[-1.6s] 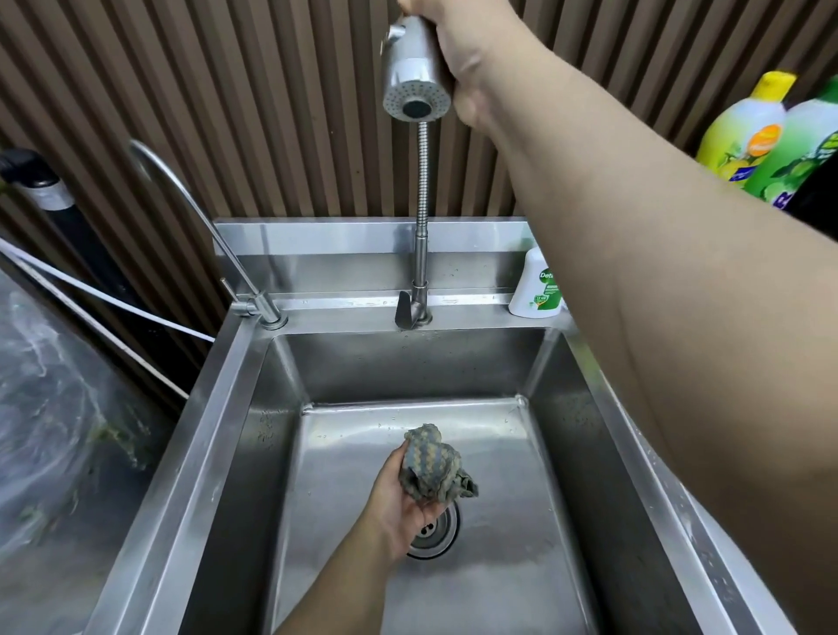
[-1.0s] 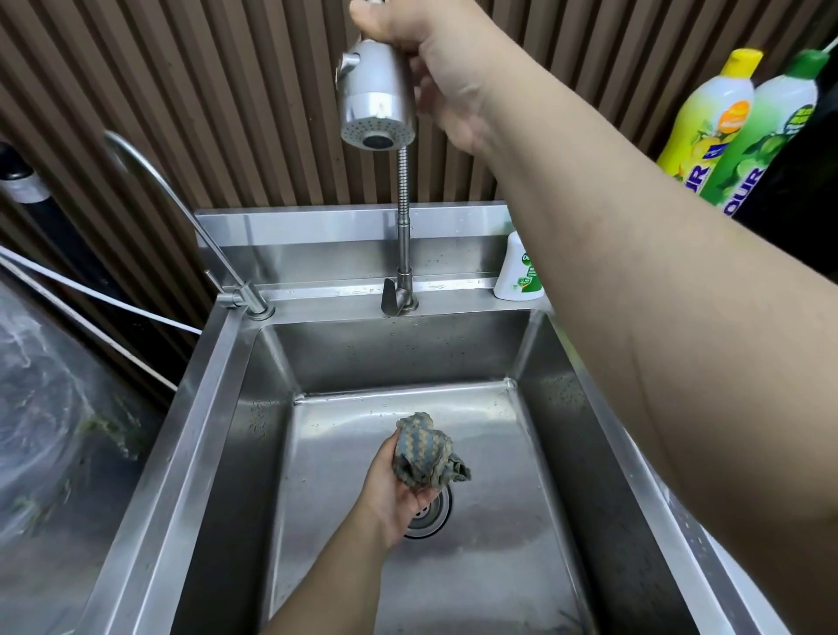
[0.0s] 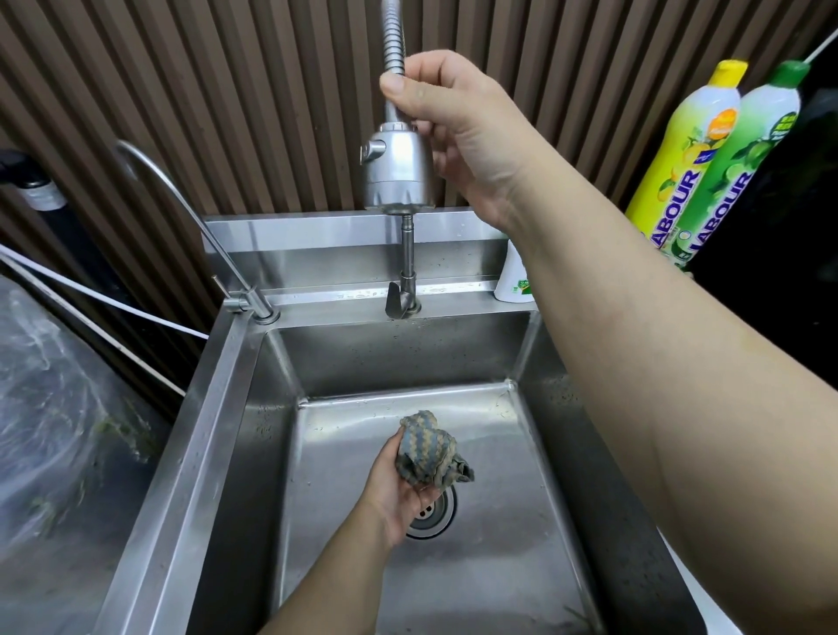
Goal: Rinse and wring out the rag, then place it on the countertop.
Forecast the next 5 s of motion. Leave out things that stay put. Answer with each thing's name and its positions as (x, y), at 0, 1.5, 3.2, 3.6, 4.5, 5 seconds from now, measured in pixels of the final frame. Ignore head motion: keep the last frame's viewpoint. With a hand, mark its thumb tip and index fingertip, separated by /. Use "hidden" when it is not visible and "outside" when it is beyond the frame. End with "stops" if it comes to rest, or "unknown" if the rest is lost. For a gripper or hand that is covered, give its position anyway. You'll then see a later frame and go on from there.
grey-blue striped rag: (429, 453) (418, 476) (425, 483) (422, 485) (426, 481) (426, 472)
chrome faucet spray head on flexible neck: (397, 169) (381, 197) stops
left hand: (412, 429)/(443, 445) (406, 455)/(406, 454) (412, 469)/(419, 479) (421, 479)/(429, 482) (429, 506)/(426, 448) (416, 440)/(413, 461)
right hand: (381, 75)/(388, 83) (419, 451)/(417, 451) unknown

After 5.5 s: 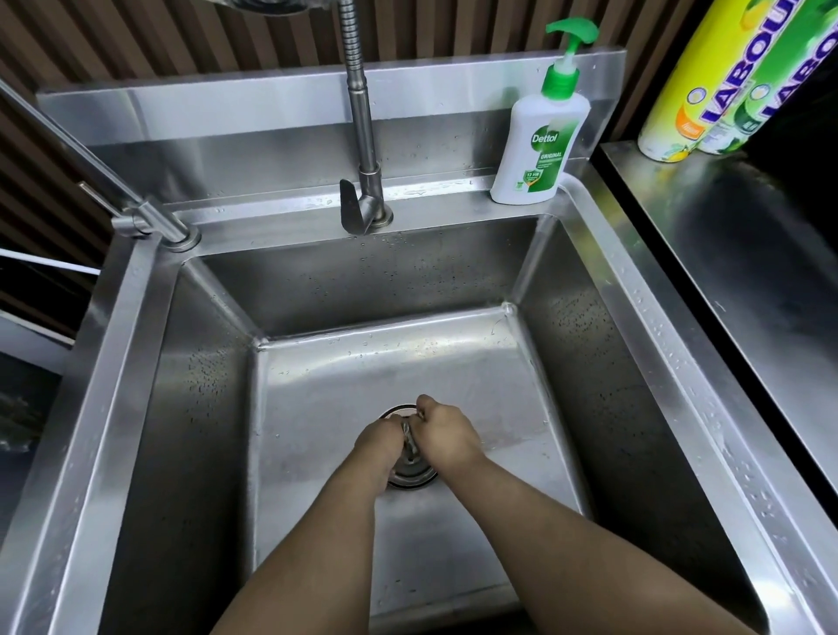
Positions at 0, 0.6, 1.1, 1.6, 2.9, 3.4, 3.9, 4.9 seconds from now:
grey-blue striped rag: (409, 435) (410, 439) (446, 417) (665, 381) outside outside (796, 356) outside
left hand: (399, 429)/(407, 439) (412, 434)/(408, 441) (430, 386)/(428, 391) (694, 317)/(665, 308) outside outside (815, 297)/(818, 273) outside
right hand: (418, 415)/(423, 421) (420, 416)/(422, 413) (457, 367)/(478, 385) (718, 385)/(713, 315) outside outside outside/(800, 373) outside

